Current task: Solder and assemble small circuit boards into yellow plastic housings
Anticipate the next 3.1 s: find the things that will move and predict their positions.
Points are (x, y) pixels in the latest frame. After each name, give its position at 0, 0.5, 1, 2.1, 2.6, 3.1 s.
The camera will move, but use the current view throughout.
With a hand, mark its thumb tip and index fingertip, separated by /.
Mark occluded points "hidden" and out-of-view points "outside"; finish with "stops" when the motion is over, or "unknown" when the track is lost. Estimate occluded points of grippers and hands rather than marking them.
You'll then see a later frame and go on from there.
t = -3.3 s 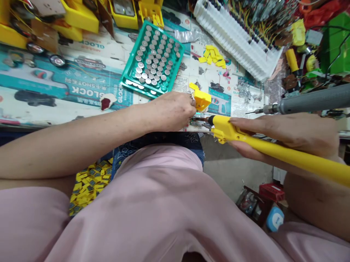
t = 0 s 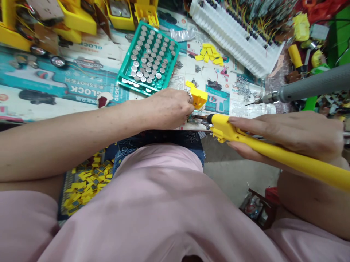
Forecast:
yellow soldering iron: (226, 128) (220, 127) (224, 127) (240, 129) (242, 130) (249, 136)
right hand: (234, 145)/(227, 124) (231, 143)/(223, 123) (234, 144)/(226, 124) (252, 144)/(249, 123) (265, 153)/(248, 124) (254, 144)/(268, 123)

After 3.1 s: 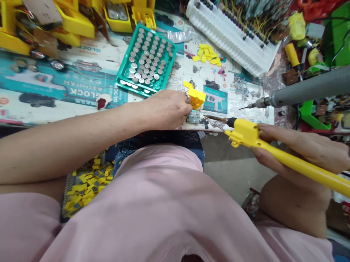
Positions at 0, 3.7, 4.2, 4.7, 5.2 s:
yellow soldering iron: (246, 134) hidden hidden (283, 84) (283, 84)
left hand: (183, 113)/(180, 115) (185, 114)/(179, 116) (184, 114)/(179, 117) (183, 102)/(183, 105) (187, 97)/(192, 91)

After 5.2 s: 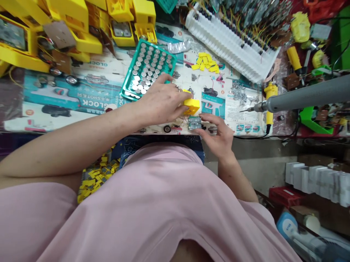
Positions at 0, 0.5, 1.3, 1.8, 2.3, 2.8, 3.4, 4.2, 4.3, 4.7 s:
small yellow plastic housing: (191, 107) (186, 109) (174, 118) (171, 120) (173, 122) (174, 125) (171, 124) (163, 114) (164, 115) (170, 122)
small grey and brown circuit board: (195, 123) (200, 108) (179, 99) (177, 100) (180, 102) (180, 106) (178, 102) (165, 90) (167, 90) (175, 99)
small round speaker: hidden hidden hidden hidden hidden hidden hidden (178, 125) (182, 124) (188, 122)
left hand: (185, 106)/(190, 99) (188, 102)/(192, 98) (181, 108)/(180, 110) (179, 109)/(178, 111) (180, 111)/(177, 115) (182, 116)/(174, 120) (178, 112)/(177, 115) (165, 99)/(164, 109) (166, 100)/(164, 110) (174, 108)/(167, 118)
right hand: (195, 129)/(200, 119) (205, 112)/(208, 93) (182, 90)/(181, 101) (176, 91)/(180, 104) (183, 86)/(182, 104) (168, 98)/(174, 102) (184, 88)/(182, 108) (175, 126)/(179, 123) (181, 124)/(184, 120) (191, 125)/(189, 120)

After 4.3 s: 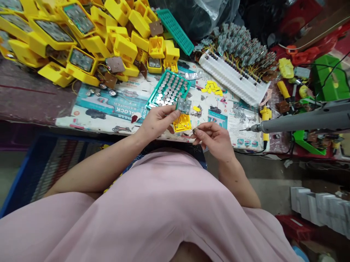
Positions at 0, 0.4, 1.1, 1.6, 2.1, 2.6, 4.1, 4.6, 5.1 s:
small yellow plastic housing: (182, 123) (185, 129) (201, 134) (196, 132) (197, 133) (194, 131) (188, 132) stops
small grey and brown circuit board: (184, 106) (189, 113) (200, 127) (184, 122) hidden hidden hidden hidden (173, 126)
small round speaker: (194, 132) (200, 130) (209, 138) (203, 129) (197, 127) (196, 129) (193, 129) stops
left hand: (186, 112)/(180, 120) (189, 118)/(180, 126) (191, 130)/(196, 127) (181, 129)/(176, 132) (194, 141)/(196, 116) (185, 136)/(199, 115) (189, 137)/(198, 115) (189, 136)/(197, 116) (178, 122)/(182, 108)
right hand: (194, 131)/(194, 129) (202, 132)/(199, 129) (208, 142)/(204, 136) (202, 133)/(200, 130) (197, 130)/(193, 129) (197, 130)/(194, 129) (198, 132)/(195, 135) (197, 133)/(193, 130) (199, 133)/(194, 134)

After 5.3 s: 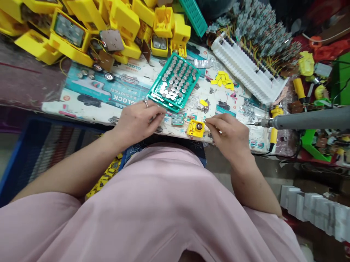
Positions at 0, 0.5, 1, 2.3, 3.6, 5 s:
small yellow plastic housing: (196, 129) (196, 129) (196, 129) (196, 129) (196, 129) (209, 124)
small grey and brown circuit board: (178, 120) (178, 118) (182, 121) (183, 120) (184, 124) (186, 118)
left hand: (165, 114)/(167, 112) (173, 115)/(175, 114) (182, 122)/(182, 116) (177, 124)/(182, 118) (189, 120)/(175, 129) (201, 121)/(203, 116)
right hand: (206, 123)/(202, 122) (184, 120)/(179, 116) (187, 120)/(181, 120) (186, 122)/(183, 122) (190, 131)/(186, 128) (216, 117)/(200, 126)

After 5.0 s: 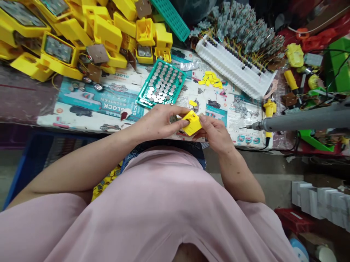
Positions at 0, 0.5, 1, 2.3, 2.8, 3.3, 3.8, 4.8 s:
small yellow plastic housing: (191, 123) (192, 120) (169, 143) (170, 148) (171, 134) (173, 133) (172, 132) hidden
small grey and brown circuit board: (174, 119) (174, 119) (168, 124) (177, 124) (182, 131) (188, 130) (185, 128) (184, 133)
small round speaker: hidden hidden (173, 143) (174, 150) (175, 134) (176, 133) (176, 132) hidden
left hand: (187, 121)/(191, 116) (181, 119)/(183, 108) (176, 136)/(181, 135) (183, 129)/(185, 138) (174, 124)/(180, 122) stops
right hand: (200, 116)/(188, 126) (200, 118)/(190, 117) (185, 135)/(185, 128) (182, 125)/(178, 121) (190, 135)/(184, 128) (188, 127)/(187, 120) (187, 126)/(185, 120) (180, 127)/(183, 124)

